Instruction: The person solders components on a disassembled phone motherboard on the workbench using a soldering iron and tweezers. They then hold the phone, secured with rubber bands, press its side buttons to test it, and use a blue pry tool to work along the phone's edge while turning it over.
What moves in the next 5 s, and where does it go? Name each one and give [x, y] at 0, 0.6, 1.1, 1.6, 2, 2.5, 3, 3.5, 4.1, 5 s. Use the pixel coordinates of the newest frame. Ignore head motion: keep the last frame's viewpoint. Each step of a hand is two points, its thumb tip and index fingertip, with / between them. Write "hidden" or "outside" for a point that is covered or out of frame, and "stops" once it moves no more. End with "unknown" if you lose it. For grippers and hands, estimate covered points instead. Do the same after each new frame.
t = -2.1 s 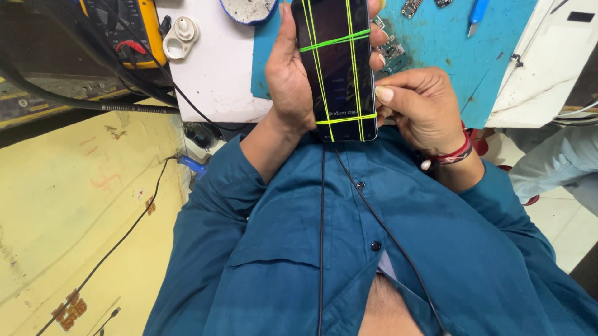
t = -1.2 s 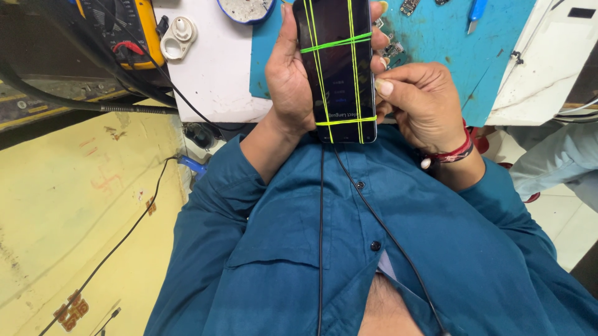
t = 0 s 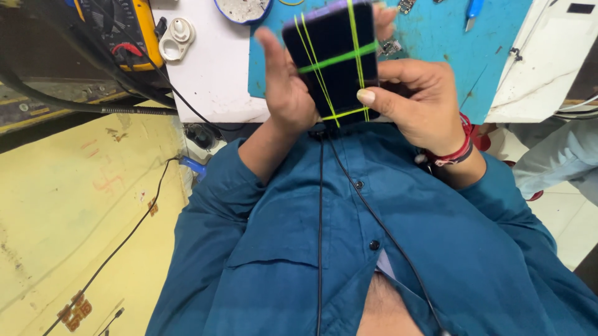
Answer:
purple smartphone wrapped in green rubber bands: [338, 65] [381, 60] [369, 71] [331, 58] [329, 66] [330, 73] [328, 70] [327, 70] [328, 66] [331, 57]
blue utility knife (pry tool): [476, 7] [476, 7] [476, 7] [489, 2] outside [474, 95] [454, 114] [446, 94] [448, 82] [386, 104]
left hand: [254, 30]/[360, 8] [284, 34]/[372, 16] [253, 64]/[361, 6] [317, 46]/[339, 33] [319, 54]/[336, 45] [328, 64]/[340, 52] [327, 60]/[337, 51] [330, 58]/[340, 54] [329, 53]/[339, 44] [341, 46]/[342, 36]
right hand: [372, 91]/[368, 71] [408, 71]/[401, 55] [398, 70]/[400, 56] [441, 18]/[462, 12] [506, 11]/[503, 21] [411, 98]/[426, 73] [395, 100]/[394, 86] [403, 90]/[395, 78] [416, 78]/[404, 67] [376, 81]/[380, 71]

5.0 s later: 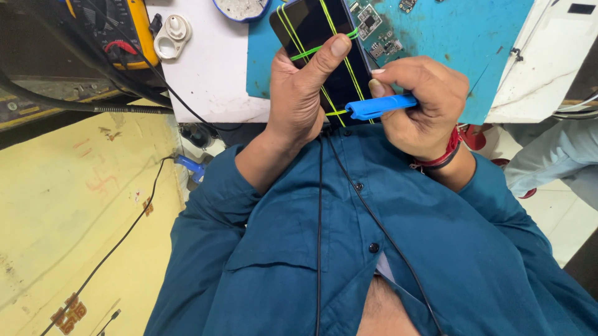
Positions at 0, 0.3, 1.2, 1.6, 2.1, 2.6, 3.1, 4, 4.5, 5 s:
purple smartphone wrapped in green rubber bands: [330, 57] [328, 57] [328, 53] [328, 58] [320, 65] [319, 65] [316, 73] stops
blue utility knife (pry tool): [385, 105] [377, 104] [377, 103] [499, 59] [447, 123] [435, 134] [417, 148] [435, 149] [435, 144] [431, 141]
left hand: [339, 46]/[341, 36] [337, 44]/[341, 37] [339, 38]/[342, 25] [334, 45]/[338, 34] [318, 55]/[326, 50] [318, 54]/[321, 49] [317, 66]/[321, 55] [308, 69]/[321, 69] [314, 67]/[322, 66] [315, 64]/[324, 61]
right hand: [374, 81]/[379, 71] [373, 79]/[378, 72] [373, 76]/[378, 70] [450, 66]/[415, 67] [393, 106]/[397, 86] [377, 102]/[384, 87] [370, 102]/[386, 95] [375, 115]/[387, 105] [374, 117]/[385, 102] [374, 105]/[386, 94]

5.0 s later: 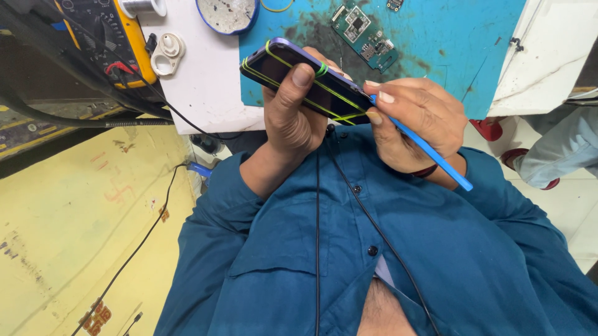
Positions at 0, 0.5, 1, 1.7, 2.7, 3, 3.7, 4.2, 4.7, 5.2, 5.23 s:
purple smartphone wrapped in green rubber bands: [309, 83] [310, 88] [312, 90] [313, 88] [318, 86] [319, 83] [322, 73] [323, 70] [322, 70] [322, 76] [321, 76]
blue utility knife (pry tool): [421, 144] [420, 148] [429, 149] [430, 150] [435, 133] [438, 128] [441, 101] [442, 82] [442, 82] [443, 100] [443, 100]
left hand: [304, 70]/[314, 66] [302, 74]/[313, 79] [306, 77]/[316, 81] [309, 76]/[319, 76] [314, 66]/[316, 60] [312, 61]/[317, 59] [309, 50]/[321, 35] [261, 46]/[320, 29] [231, 53]/[336, 38] [227, 54]/[336, 50] [226, 54]/[336, 52]
right hand: [367, 107]/[378, 95] [366, 112]/[376, 102] [370, 114]/[378, 105] [373, 112]/[381, 103] [379, 104]/[382, 96] [381, 102]/[383, 94] [387, 84]/[388, 75] [393, 71]/[392, 60] [391, 71]/[389, 65] [390, 86]/[390, 78] [389, 87]/[388, 80]

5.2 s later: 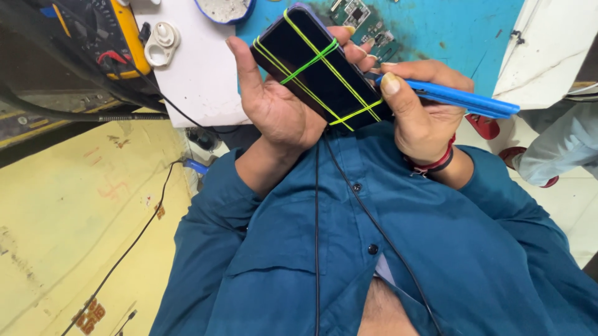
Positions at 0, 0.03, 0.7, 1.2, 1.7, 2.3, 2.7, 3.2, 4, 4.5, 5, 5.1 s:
purple smartphone wrapped in green rubber bands: [323, 69] [322, 69] [311, 90] [311, 94] [308, 89] [318, 92] stops
blue utility knife (pry tool): [447, 95] [446, 95] [431, 151] [442, 148] [423, 153] [428, 156] [429, 151] [437, 146] [430, 158] [437, 153] stops
left hand: [225, 45]/[337, 42] [224, 45]/[338, 43] [225, 51]/[325, 77] [225, 55]/[326, 84] [226, 59]/[325, 77] [235, 57]/[334, 74] [239, 54]/[335, 72] [238, 55]/[333, 73] [235, 59]/[329, 79] [241, 57]/[327, 81] stops
right hand: [393, 80]/[392, 72] [391, 81]/[391, 74] [371, 118]/[378, 108] [376, 116]/[379, 107] [366, 109]/[375, 101] [375, 125]/[387, 111] [380, 129]/[392, 111] [387, 123]/[394, 105] [375, 125]/[387, 114] [386, 131]/[394, 113] [384, 123]/[390, 109] [383, 120]/[387, 109]

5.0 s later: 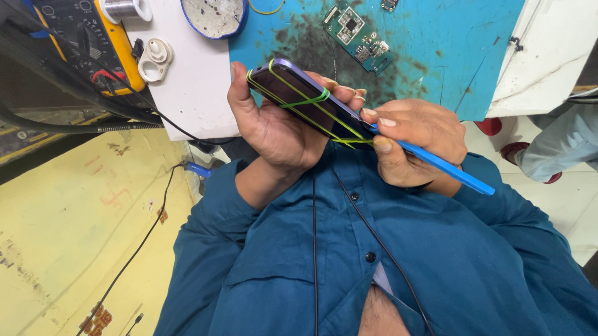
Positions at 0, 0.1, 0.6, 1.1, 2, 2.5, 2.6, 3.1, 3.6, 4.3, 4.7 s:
purple smartphone wrapped in green rubber bands: [312, 104] [312, 104] [307, 100] [301, 96] [305, 103] [305, 102] [305, 103] [304, 103] [301, 96] [306, 101] [305, 102]
blue utility knife (pry tool): [432, 160] [433, 160] [422, 157] [401, 168] [429, 156] [422, 158] [423, 157] [426, 151] [406, 161] [419, 159] [433, 144]
left hand: [232, 70]/[318, 92] [231, 71]/[317, 92] [228, 73]/[312, 85] [222, 75]/[307, 74] [223, 72]/[311, 92] [224, 74]/[310, 88] [224, 75]/[310, 89] [223, 77]/[308, 89] [223, 77]/[306, 73] [226, 72]/[312, 88] [223, 73]/[310, 91]
right hand: [377, 133]/[382, 119] [376, 130]/[379, 119] [361, 122]/[368, 114] [349, 123]/[361, 117] [367, 127]/[371, 116] [364, 129]/[371, 115] [364, 127]/[371, 115] [362, 122]/[366, 113] [351, 117]/[361, 109] [364, 127]/[372, 113] [368, 122]/[370, 111]

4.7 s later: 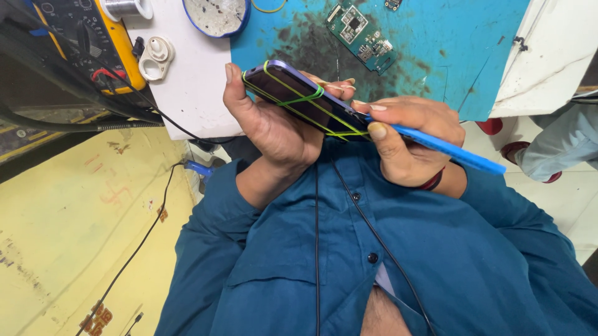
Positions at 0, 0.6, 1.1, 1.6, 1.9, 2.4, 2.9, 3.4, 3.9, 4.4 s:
purple smartphone wrapped in green rubber bands: [306, 101] [307, 99] [307, 98] [316, 105] [313, 86] [363, 51] [359, 29] [340, 26] [343, 30] [344, 31]
blue utility knife (pry tool): [436, 145] [424, 159] [433, 126] [429, 99] [472, 83] outside [424, 66] [379, 117] [362, 121] [362, 120]
left hand: [224, 71]/[312, 90] [225, 70]/[313, 85] [223, 70]/[308, 81] [233, 66]/[311, 90] [222, 65]/[299, 67] [231, 47]/[332, 41] [301, 20]/[379, 19] [289, 18]/[360, 11] [295, 22]/[364, 17] [296, 23]/[364, 19]
right hand: [371, 122]/[373, 111] [362, 128]/[371, 115] [374, 115]/[371, 102] [393, 107]/[380, 101] [414, 80]/[396, 66] [422, 17]/[417, 19] unknown

